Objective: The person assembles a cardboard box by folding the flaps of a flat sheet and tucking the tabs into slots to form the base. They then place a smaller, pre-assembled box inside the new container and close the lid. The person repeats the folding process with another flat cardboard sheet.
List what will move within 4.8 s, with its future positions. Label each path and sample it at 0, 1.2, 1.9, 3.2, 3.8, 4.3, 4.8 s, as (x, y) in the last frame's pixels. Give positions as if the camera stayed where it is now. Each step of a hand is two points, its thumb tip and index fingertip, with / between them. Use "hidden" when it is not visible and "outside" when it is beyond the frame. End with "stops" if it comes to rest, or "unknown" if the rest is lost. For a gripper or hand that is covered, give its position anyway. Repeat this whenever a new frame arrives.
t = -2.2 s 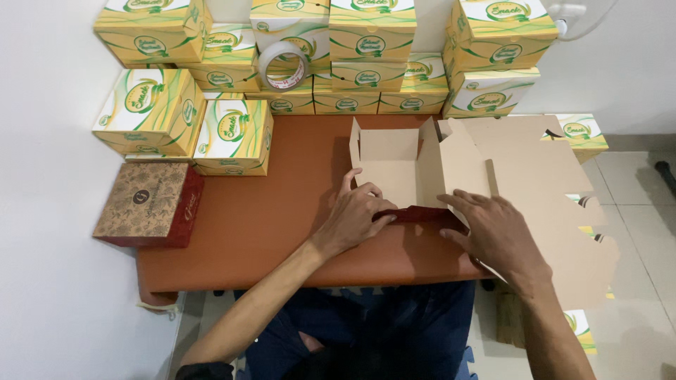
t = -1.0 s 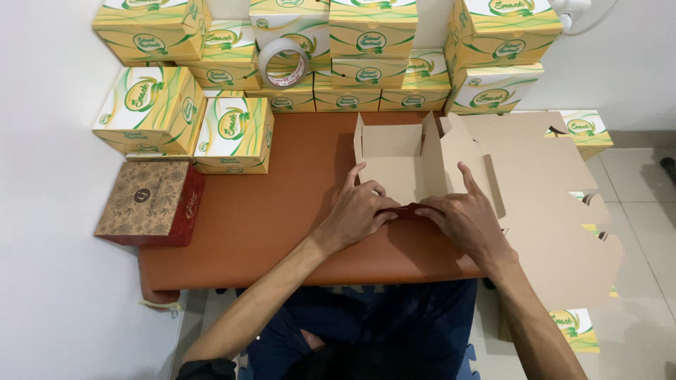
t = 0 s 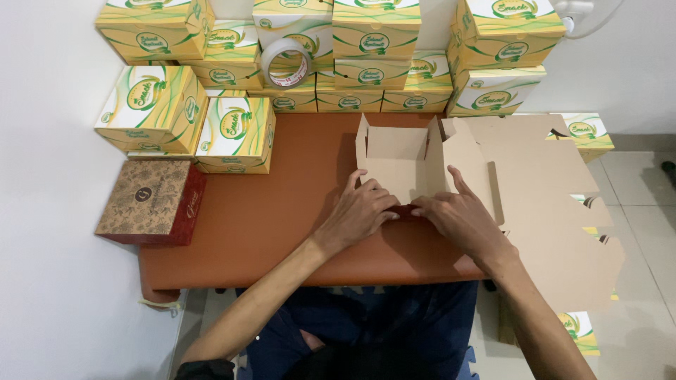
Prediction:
red and brown patterned cardboard box: (413, 170) (412, 170) (411, 169) (389, 179) (379, 191) (368, 184) (368, 179)
left hand: (396, 213)/(396, 205) (396, 219)/(400, 200) (394, 215)/(396, 205) (383, 253)/(380, 219) (369, 223)/(361, 218) (360, 213)/(360, 225) (353, 207)/(358, 209)
right hand: (416, 212)/(419, 209) (412, 211)/(413, 207) (413, 212)/(416, 205) (410, 223)/(408, 224) (397, 231)/(395, 205) (413, 212)/(409, 206) (386, 258)/(384, 237)

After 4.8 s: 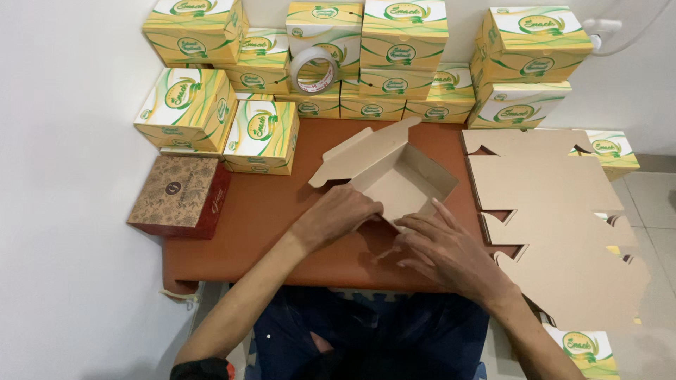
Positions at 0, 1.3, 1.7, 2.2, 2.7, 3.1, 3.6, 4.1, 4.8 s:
red and brown patterned cardboard box: (389, 185) (375, 184) (374, 182) stops
left hand: (373, 212)/(377, 214) (380, 222)/(378, 202) (379, 222)/(377, 202) (337, 229)/(363, 225) (365, 206)/(363, 203) (371, 210)/(369, 195) (374, 219)/(372, 208) (378, 218)/(375, 208) (380, 218)/(381, 213)
right hand: (403, 264)/(402, 242) (400, 207)/(405, 203) (392, 212)/(400, 205) (393, 212)/(394, 198) (393, 214)/(394, 201) (389, 219)/(390, 198) (390, 215)/(395, 199) (389, 219)/(395, 199) (410, 216)/(409, 212)

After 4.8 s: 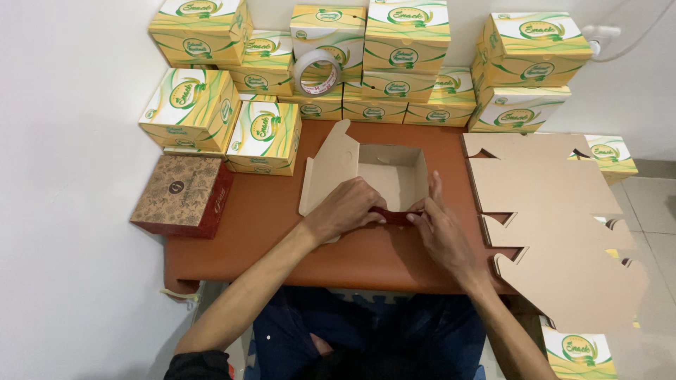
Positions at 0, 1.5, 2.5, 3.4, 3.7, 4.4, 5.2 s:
red and brown patterned cardboard box: (376, 179) (397, 198) (390, 205) (390, 201) (392, 202) (399, 200) (392, 202)
left hand: (382, 218)/(383, 214) (348, 163)/(345, 142) (342, 198)/(349, 169) (345, 212)/(357, 179) (345, 217)/(355, 181) (353, 215)/(363, 185) (348, 224)/(359, 189)
right hand: (411, 217)/(410, 213) (428, 161)/(433, 148) (434, 199)/(426, 159) (430, 194)/(421, 171) (433, 200)/(435, 166) (441, 200)/(434, 163) (432, 226)/(426, 184)

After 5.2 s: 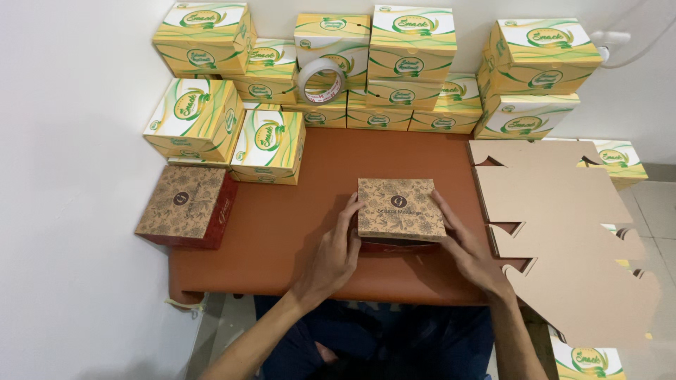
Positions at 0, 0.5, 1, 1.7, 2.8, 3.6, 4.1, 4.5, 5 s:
red and brown patterned cardboard box: (399, 213) (400, 214) (399, 213) (396, 211) (396, 213) (393, 214) (393, 212) (392, 212) (342, 228)
left hand: (354, 236)/(365, 201) (366, 239)/(373, 212) (370, 243)/(373, 211) (363, 227)/(368, 206) (365, 231)/(369, 210) (367, 234)/(368, 211) (386, 218)/(376, 184) (388, 228)/(372, 184) (344, 274)/(341, 253)
right hand: (439, 238)/(433, 194) (431, 237)/(430, 201) (432, 237)/(430, 202) (431, 245)/(427, 216) (431, 242)/(438, 241) (424, 230)/(420, 217) (419, 213)/(422, 185) (419, 214)/(423, 186) (373, 248)/(368, 204)

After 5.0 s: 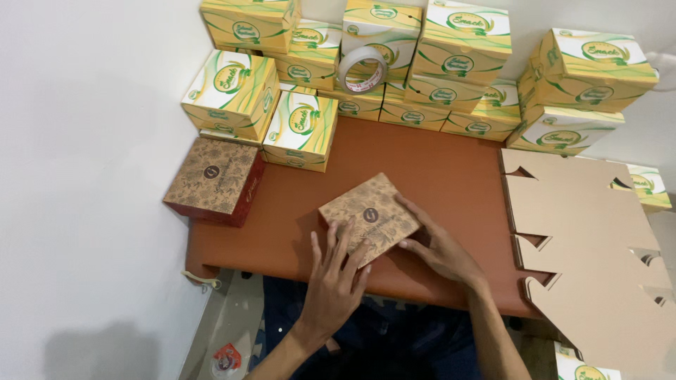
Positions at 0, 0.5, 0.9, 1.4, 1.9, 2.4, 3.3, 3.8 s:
red and brown patterned cardboard box: (370, 218) (301, 194) (281, 185) stops
flat die-cut cardboard sheet: (586, 250) (586, 250) (586, 250) (586, 250) (576, 250) (576, 244) (543, 231) (427, 222)
left hand: (369, 265)/(369, 243) (319, 237)/(317, 218) (308, 222)/(301, 205) (376, 230)/(374, 228) (422, 241)/(419, 236) (426, 243)/(420, 241) (423, 241)/(419, 218) (425, 267)/(416, 228)
right hand: (399, 243)/(398, 198) (336, 211)/(338, 189) (328, 220)/(320, 193) (543, 242)/(541, 233) (642, 241)/(652, 242) (661, 231)/(672, 237) (639, 221)/(630, 220) (483, 209)/(511, 180)

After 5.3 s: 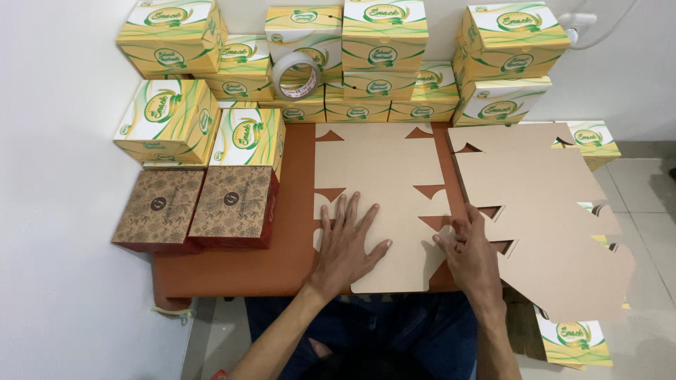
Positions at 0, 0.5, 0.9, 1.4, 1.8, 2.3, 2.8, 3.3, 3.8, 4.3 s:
left hand: (389, 241)/(377, 207) (390, 244)/(378, 206) (390, 243)/(379, 207) (390, 245)/(378, 205) (390, 246)/(378, 205) (380, 252)/(378, 206) (392, 253)/(401, 223) (393, 251)/(400, 221) (395, 249)/(397, 226) (396, 249)/(389, 219)
right hand: (432, 236)/(469, 205) (437, 242)/(462, 212) (420, 240)/(456, 201) (423, 243)/(442, 205) (385, 255)/(416, 218) (382, 259)/(402, 227) (388, 267)/(401, 229) (401, 297)/(410, 252) (405, 196)/(407, 192) (382, 188)/(387, 185)

